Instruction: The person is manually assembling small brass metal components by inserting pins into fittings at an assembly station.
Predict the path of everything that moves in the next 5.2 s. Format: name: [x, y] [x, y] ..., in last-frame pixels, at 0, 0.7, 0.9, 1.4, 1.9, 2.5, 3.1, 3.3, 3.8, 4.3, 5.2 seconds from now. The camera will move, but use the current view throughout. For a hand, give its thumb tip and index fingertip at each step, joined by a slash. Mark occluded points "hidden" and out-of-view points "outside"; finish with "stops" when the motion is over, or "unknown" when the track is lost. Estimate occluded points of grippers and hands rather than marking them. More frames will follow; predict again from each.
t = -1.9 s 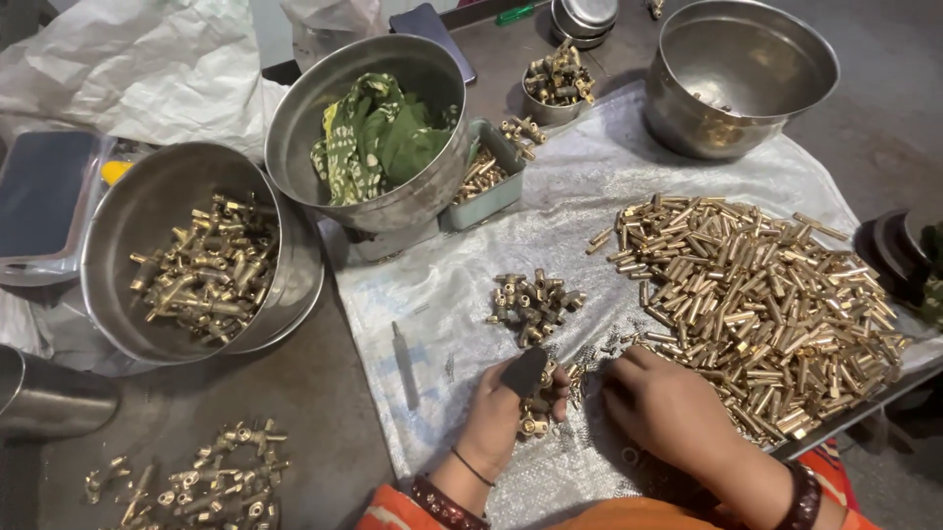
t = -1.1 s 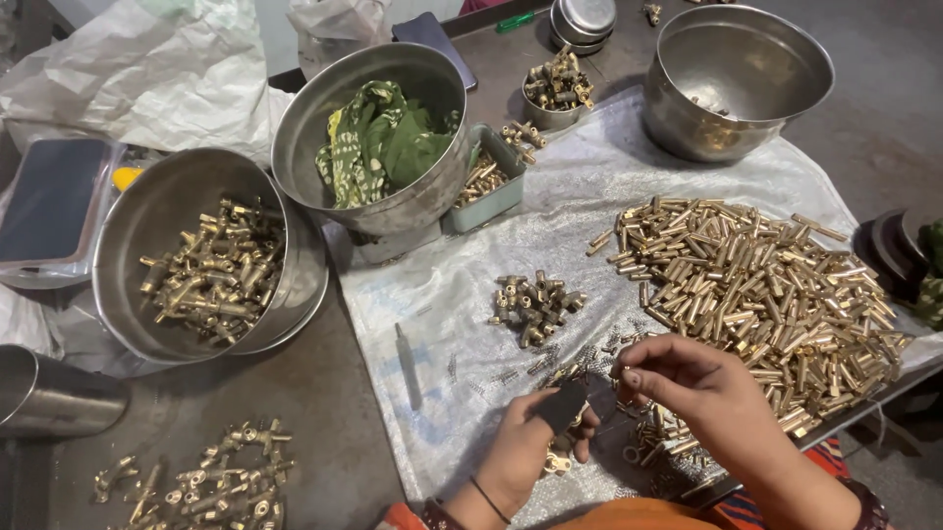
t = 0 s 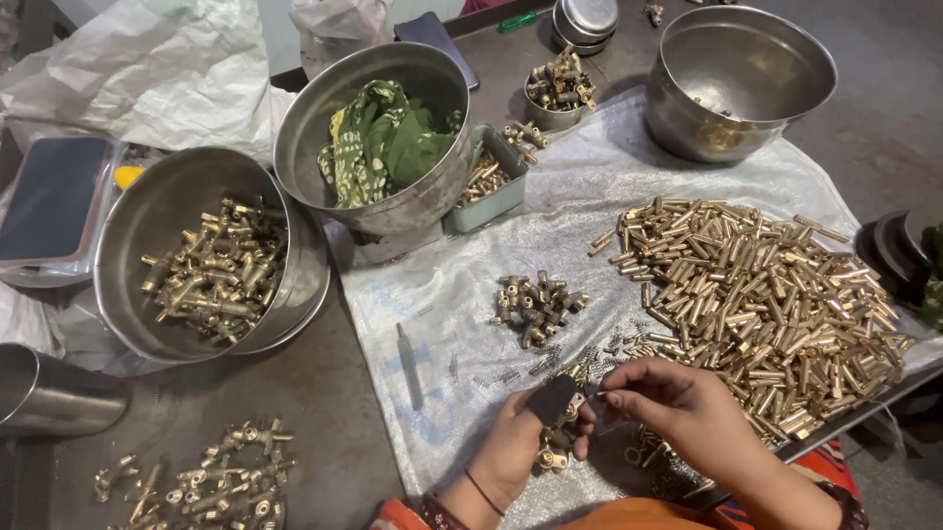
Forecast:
left hand: [563, 389]/[585, 412] [562, 392]/[585, 411] [559, 385]/[585, 406] [549, 385]/[576, 396] [551, 384]/[576, 398] [551, 382]/[574, 394] [553, 384]/[572, 390] [555, 381]/[572, 392] [553, 386]/[573, 395] [557, 382]/[579, 402] [556, 377]/[581, 404]
right hand: [622, 400]/[609, 388] [622, 392]/[610, 383] [604, 405]/[595, 395] [585, 418]/[583, 401] [582, 423]/[578, 399] [579, 419]/[580, 400] [579, 421]/[582, 400] [580, 421]/[585, 400] [583, 419]/[587, 399] [584, 423]/[586, 405] [594, 416]/[596, 401]

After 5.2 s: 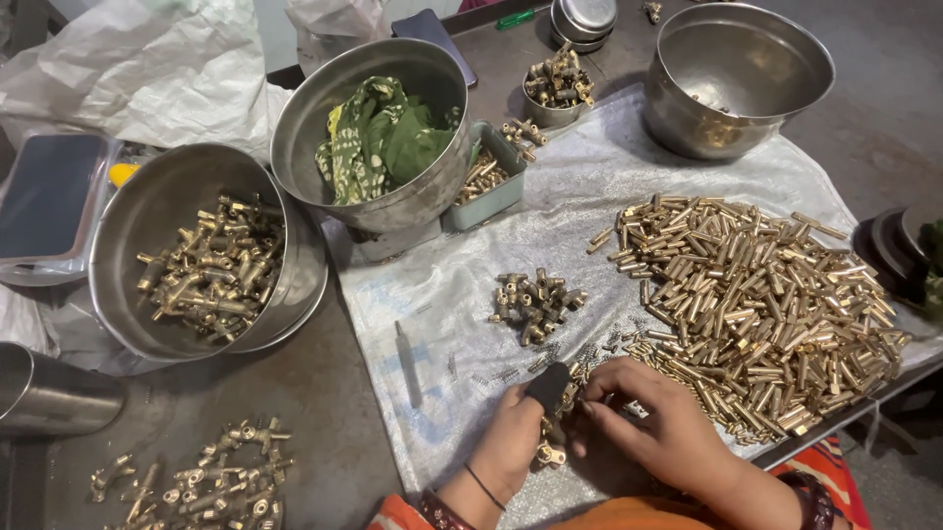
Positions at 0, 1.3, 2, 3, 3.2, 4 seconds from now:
left hand: [556, 375]/[581, 401] [553, 375]/[579, 395] [558, 383]/[578, 391] [364, 414]/[366, 380] [268, 445]/[238, 425] [500, 345]/[505, 294]
right hand: [594, 414]/[596, 399] [601, 405]/[601, 388] [584, 415]/[586, 398] [647, 401]/[644, 391] [648, 409]/[652, 400] [667, 422]/[667, 408]

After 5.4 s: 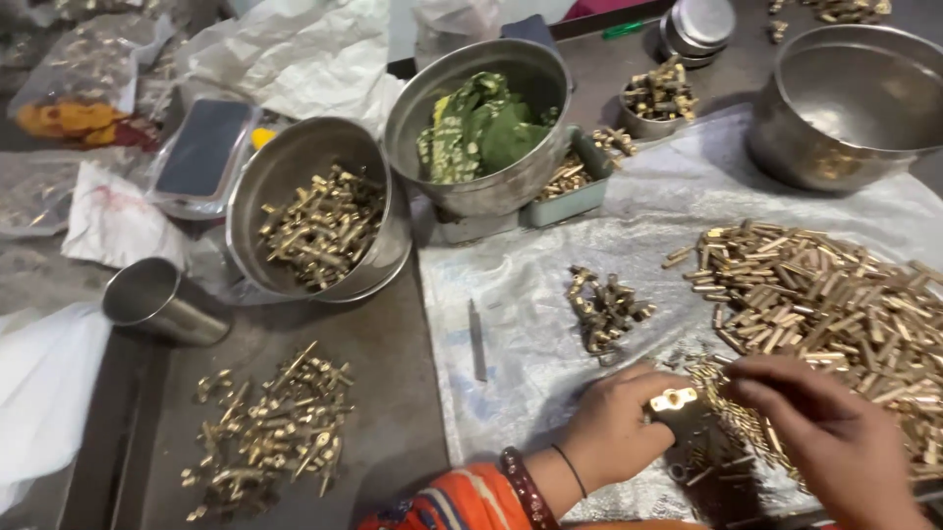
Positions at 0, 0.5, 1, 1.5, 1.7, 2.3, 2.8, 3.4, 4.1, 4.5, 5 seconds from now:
brass fitting: [672, 399] [637, 416] [623, 393] [626, 401] [625, 404] [624, 401] [583, 396] [591, 411] [584, 415] hidden hidden
brass fitting: hidden hidden hidden hidden hidden hidden hidden [641, 296] [648, 297] [599, 373] [594, 377]
left hand: [662, 427]/[686, 388] [645, 443]/[660, 428] [630, 420]/[662, 404] [622, 427]/[644, 406] [627, 431]/[641, 422] [621, 395]/[637, 410] [578, 367]/[598, 390] [589, 371]/[606, 393] [593, 379]/[604, 410] [614, 395]/[621, 370] [602, 396]/[620, 378]
right hand: [754, 392]/[743, 365] [669, 423]/[671, 412] [717, 305]/[729, 294] [657, 383]/[647, 372] [656, 391]/[650, 374] [673, 394]/[666, 373] [691, 419]/[669, 392] [616, 401]/[618, 383] [651, 313]/[650, 279] [661, 324]/[650, 311] [705, 331]/[714, 317]

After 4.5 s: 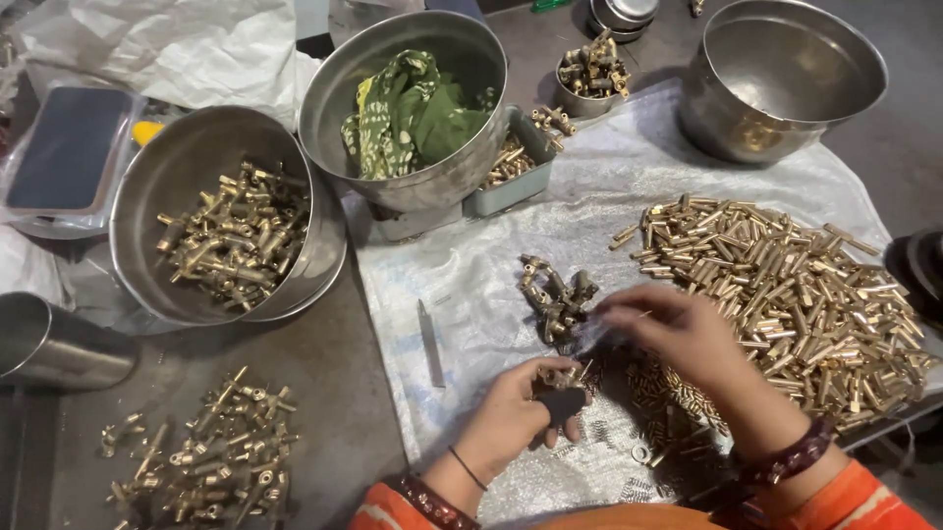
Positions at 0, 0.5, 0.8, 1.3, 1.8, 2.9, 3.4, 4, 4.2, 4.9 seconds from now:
brass fitting: [560, 378] [556, 385] [566, 394] [560, 391] [562, 398] [571, 401] [555, 436] [545, 409] [543, 406] [542, 414]
left hand: [576, 399]/[581, 370] [564, 401]/[581, 381] [578, 415]/[590, 397] [576, 421]/[587, 394] [571, 426]/[583, 390] [574, 424]/[591, 405] [575, 404]/[580, 411] [550, 368]/[567, 385] [548, 358]/[565, 394] [539, 362]/[561, 379]
right hand: [617, 320]/[605, 306] [658, 322]/[665, 307] [653, 318]/[664, 304] [578, 394]/[577, 379] [585, 386]/[586, 373] [592, 384]/[575, 386] [582, 423]/[570, 388] [613, 418]/[597, 393] [604, 416]/[599, 389] [572, 400]/[571, 381]

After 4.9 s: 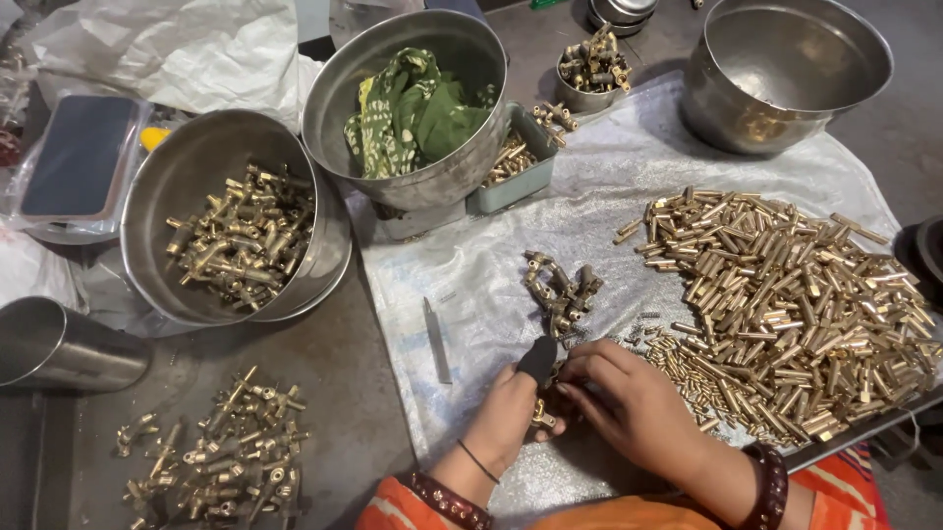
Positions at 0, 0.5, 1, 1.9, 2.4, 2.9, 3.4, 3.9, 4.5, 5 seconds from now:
brass fitting: [588, 280] [588, 280] [592, 292] [560, 385] [579, 406] [573, 401] [575, 400] [575, 395] [577, 403] [592, 433]
left hand: [539, 357]/[561, 374] [560, 381]/[566, 406] [562, 381]/[572, 393] [581, 402]/[587, 387] [594, 432]/[613, 407] [587, 424]/[596, 406] [588, 425]/[595, 407] [576, 423]/[588, 397] [590, 422]/[603, 400] [589, 457]/[611, 441]
right hand: [570, 394]/[570, 376] [596, 345]/[597, 333] [613, 298]/[603, 278] [630, 343]/[617, 320] [664, 360]/[650, 335] [628, 390]/[617, 371] [619, 406]/[609, 376] [623, 404]/[616, 375] [646, 359]/[639, 340] [636, 356]/[625, 336]

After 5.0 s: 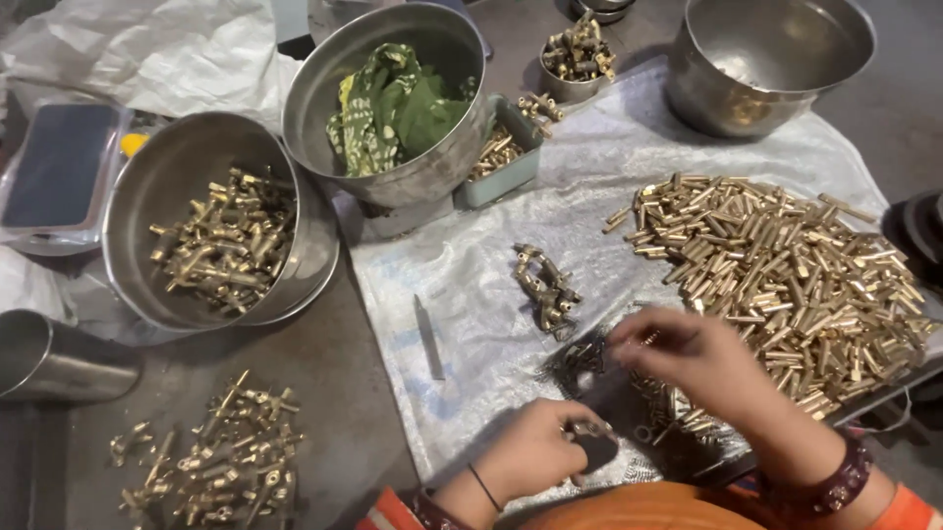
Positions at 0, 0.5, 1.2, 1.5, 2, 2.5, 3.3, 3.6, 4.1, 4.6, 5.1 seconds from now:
brass fitting: [588, 430] [574, 420] [534, 398] [540, 408] [535, 418] [538, 435] hidden hidden hidden hidden hidden
brass fitting: hidden hidden hidden hidden hidden hidden [568, 304] [576, 296] [555, 378] [566, 374] [557, 390]
left hand: [586, 455]/[607, 438] [582, 447]/[596, 433] [527, 358]/[555, 390] [542, 368]/[564, 398] [530, 376]/[546, 385] [539, 387]/[559, 394] [308, 395]/[302, 349] [573, 429]/[590, 394] [549, 414]/[564, 361] [555, 396]/[564, 374] [561, 422]/[583, 387]
right hand: [628, 352]/[618, 333] [604, 394]/[591, 394] [647, 405]/[635, 384] [626, 381]/[622, 360] [566, 402]/[562, 379] [566, 410]/[568, 384] [566, 328]/[571, 297] [577, 312]/[584, 296] [601, 344]/[600, 315] [613, 351]/[615, 331] [606, 407]/[609, 382]

